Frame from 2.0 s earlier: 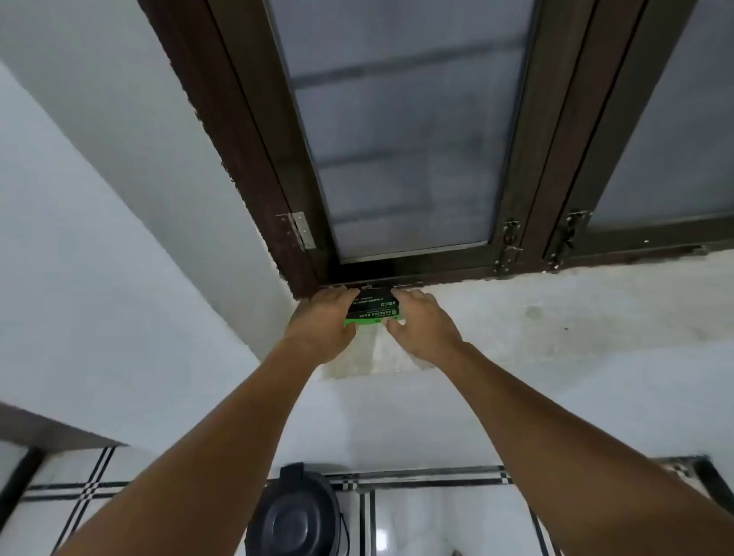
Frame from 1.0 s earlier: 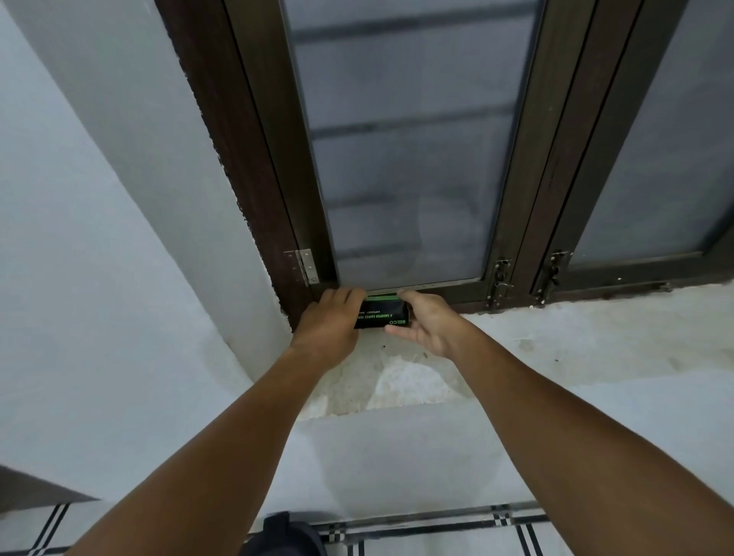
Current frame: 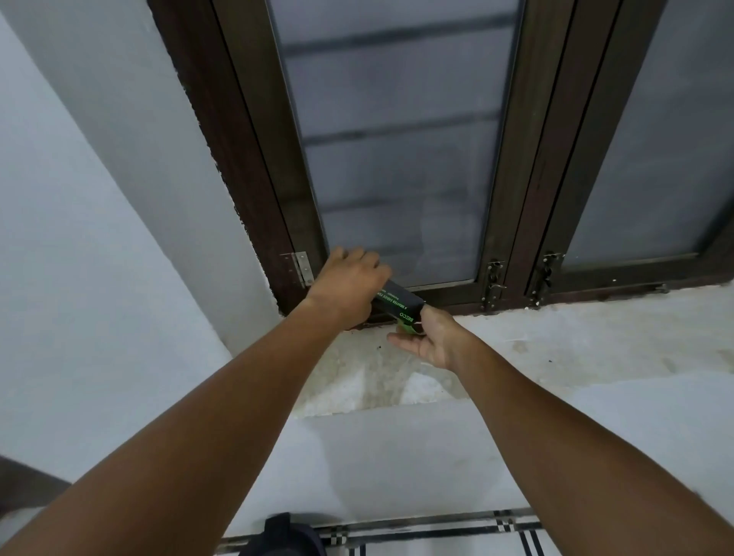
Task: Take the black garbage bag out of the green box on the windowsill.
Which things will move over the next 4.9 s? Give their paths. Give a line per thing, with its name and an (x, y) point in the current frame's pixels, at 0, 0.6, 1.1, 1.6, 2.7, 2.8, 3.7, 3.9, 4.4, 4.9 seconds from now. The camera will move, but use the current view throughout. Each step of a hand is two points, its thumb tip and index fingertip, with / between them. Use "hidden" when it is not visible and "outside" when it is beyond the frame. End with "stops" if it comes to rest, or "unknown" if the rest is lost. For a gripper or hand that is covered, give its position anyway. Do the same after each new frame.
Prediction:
green and black cardboard box: (384, 297) (370, 294) (367, 299) (367, 347) (356, 359) stops
roll of black garbage bags: hidden hidden (424, 299) (421, 314) (349, 316) (347, 323) (345, 321) (338, 323) stops
black garbage bag: hidden hidden hidden (434, 294) (371, 310) (376, 313) (379, 320) (381, 323) (387, 332) (387, 322)
left hand: (361, 293)/(380, 274) (351, 292)/(362, 267) (347, 313)/(354, 283) (343, 356)/(350, 327) (361, 302)/(366, 303) (363, 310)/(359, 307) (357, 300)/(362, 302) (360, 313)/(358, 298) (365, 316)/(356, 295) (351, 307)/(351, 298)
right hand: (408, 313)/(401, 312) (397, 313)/(392, 315) (429, 297)/(420, 302) (446, 283)/(446, 288) (391, 305)/(378, 289) (402, 300)/(388, 290) (402, 308)/(391, 287) (396, 301)/(382, 292) (387, 315)/(396, 318) (405, 302)/(401, 295)

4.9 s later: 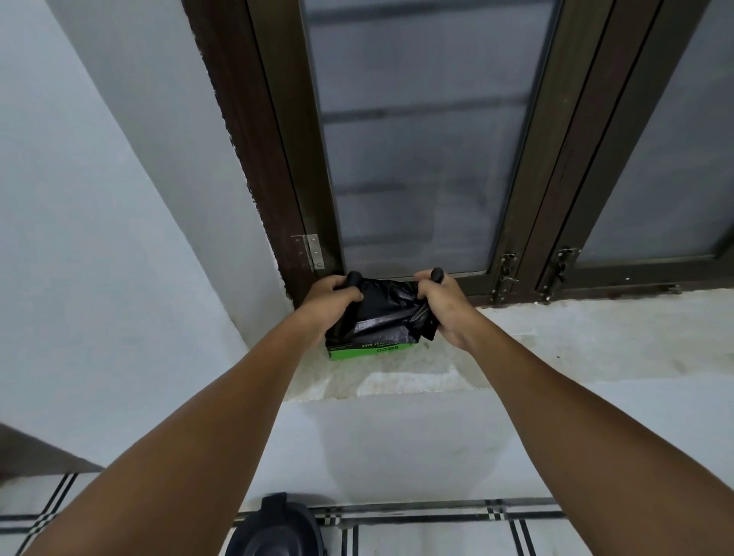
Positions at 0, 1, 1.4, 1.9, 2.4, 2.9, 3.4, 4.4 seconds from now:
roll of black garbage bags: (345, 307) (348, 297) (350, 295) (351, 294) (346, 297) (346, 298) (350, 296) (359, 304)
black garbage bag: (397, 310) (396, 300) (399, 305) (402, 307) (399, 298) (401, 302) (403, 296) (406, 310)
left hand: (361, 293)/(360, 284) (360, 264)/(363, 286) (368, 287)/(372, 286) (374, 290)/(370, 289) (346, 279)/(356, 290) (360, 292)/(361, 286) (363, 289)/(357, 288) (369, 271)/(376, 291)
right hand: (416, 291)/(412, 283) (416, 290)/(410, 274) (390, 280)/(394, 276) (397, 294)/(410, 293) (425, 283)/(415, 278) (396, 286)/(414, 292) (414, 284)/(413, 273) (391, 283)/(394, 296)

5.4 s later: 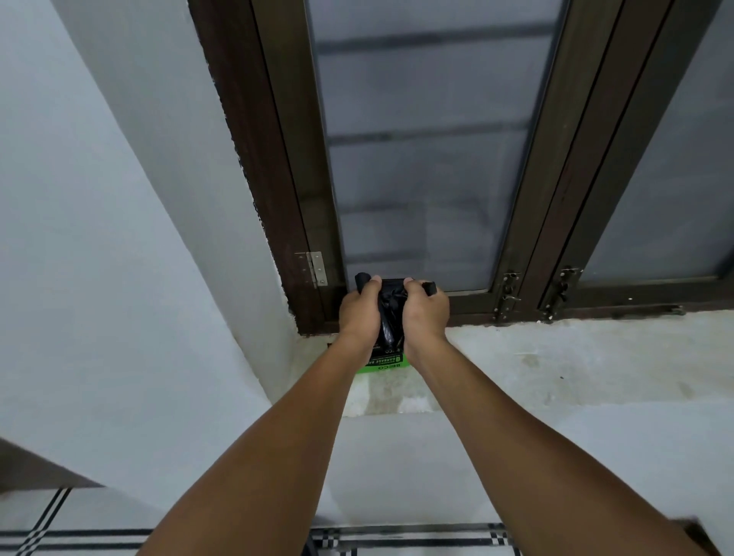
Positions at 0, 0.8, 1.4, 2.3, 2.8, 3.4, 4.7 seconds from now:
green and black cardboard box: (375, 360) (375, 360) (375, 360) (375, 360) (375, 360) (375, 360) (371, 338)
roll of black garbage bags: (365, 293) (361, 283) (370, 301) (337, 306) (374, 327) (382, 334) (417, 318)
black garbage bag: (396, 311) (393, 288) (404, 298) (455, 335) (463, 348) (492, 348) (492, 348)
left hand: (377, 279)/(389, 294) (372, 276)/(387, 293) (360, 279)/(375, 288) (337, 269)/(337, 287) (387, 294)/(386, 315) (383, 303)/(385, 319) (354, 359)/(351, 331)
right hand: (408, 283)/(401, 290) (412, 285)/(401, 287) (416, 279)/(411, 287) (428, 304)/(430, 314) (442, 344)/(444, 327) (454, 323)/(453, 305) (436, 302)/(432, 306)

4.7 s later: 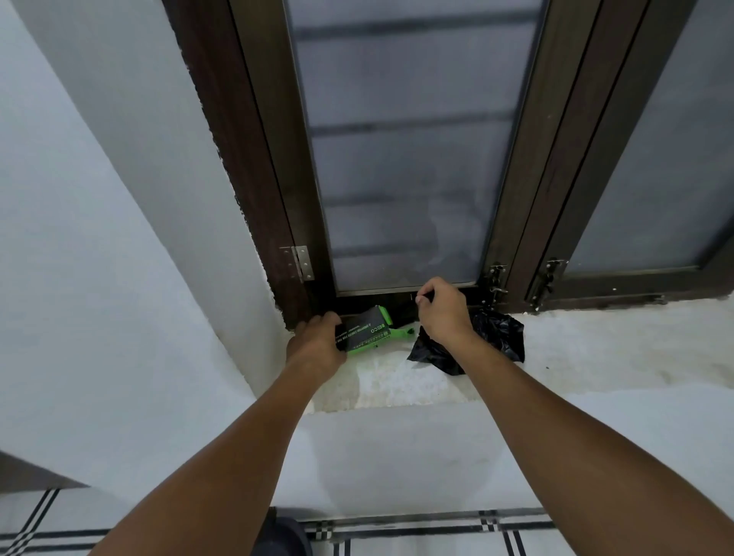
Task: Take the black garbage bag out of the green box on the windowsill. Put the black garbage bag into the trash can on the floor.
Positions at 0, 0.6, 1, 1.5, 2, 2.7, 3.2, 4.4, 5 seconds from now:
green and black cardboard box: (358, 332) (370, 318) (368, 311) (370, 317) (354, 334) (358, 338) (369, 342) (352, 353) (352, 353)
black garbage bag: (476, 338) (476, 338) (476, 338) (476, 338) (476, 338) (476, 338) (476, 338) (384, 555) outside
left hand: (342, 353)/(339, 325) (363, 343)/(357, 311) (359, 337)/(351, 307) (358, 336)/(356, 303) (340, 332)/(318, 314) (329, 335)/(319, 321) (367, 326)/(365, 312) (361, 420)/(364, 444) outside
right hand: (424, 295)/(420, 299) (391, 287)/(395, 293) (421, 279)/(403, 279) (404, 297)/(398, 291) (394, 321)/(385, 314) (396, 326)/(388, 334) (428, 313)/(423, 304) (412, 399)/(440, 358) outside

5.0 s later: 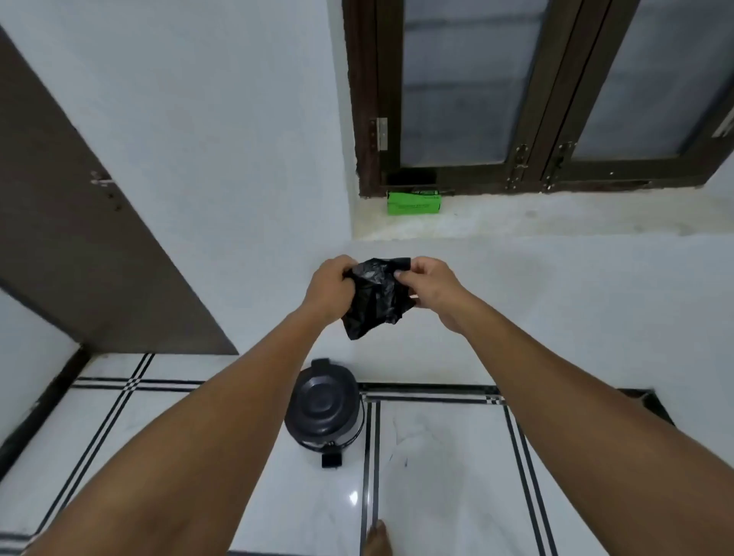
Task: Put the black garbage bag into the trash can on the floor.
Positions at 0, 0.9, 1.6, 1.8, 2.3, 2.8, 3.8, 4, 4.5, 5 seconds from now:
black garbage bag: (376, 296) (265, 381) (231, 393) (233, 372) (250, 346) (237, 367) (240, 405) (240, 397) (251, 407) (259, 383)
left hand: (341, 285)/(359, 282) (236, 322)/(234, 335) (218, 324)/(234, 348) (230, 328)/(238, 340) (223, 325)/(199, 340) (196, 344)/(189, 332) (219, 348)/(236, 355) (205, 339)/(226, 343) (173, 359)/(196, 358) (207, 348)/(205, 364)
right hand: (396, 274)/(400, 280) (250, 300)/(279, 317) (226, 320)/(235, 339) (236, 317)/(237, 340) (296, 305)/(296, 321) (276, 337)/(278, 330) (264, 320)/(249, 325) (275, 315)/(267, 321) (258, 367)/(280, 366) (304, 341)/(306, 337)

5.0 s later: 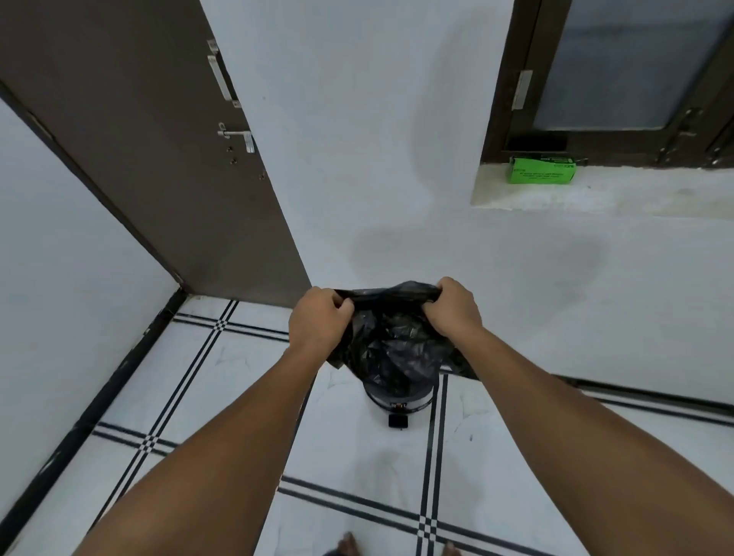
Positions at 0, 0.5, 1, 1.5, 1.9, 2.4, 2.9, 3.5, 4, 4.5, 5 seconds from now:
black garbage bag: (393, 337) (362, 337) (359, 349) (370, 373) (374, 409) (396, 381) (390, 383) (391, 394) (394, 395) (389, 387) (391, 397)
left hand: (345, 297)/(341, 312) (329, 331)/(336, 312) (332, 336)/(332, 342) (343, 375)/(341, 377) (356, 413)/(352, 416) (382, 387)/(381, 373) (370, 382)/(366, 363) (359, 394)/(352, 375) (367, 389)/(362, 375) (356, 395)/(364, 390) (355, 398)/(359, 405)
right hand: (433, 303)/(435, 300) (383, 306)/(377, 306) (379, 321)/(370, 321) (391, 348)/(383, 351) (401, 391)/(393, 389) (421, 378)/(421, 370) (406, 371)/(414, 370) (437, 396)/(437, 406) (431, 394)/(444, 410) (398, 395)/(394, 390) (420, 399)/(421, 399)

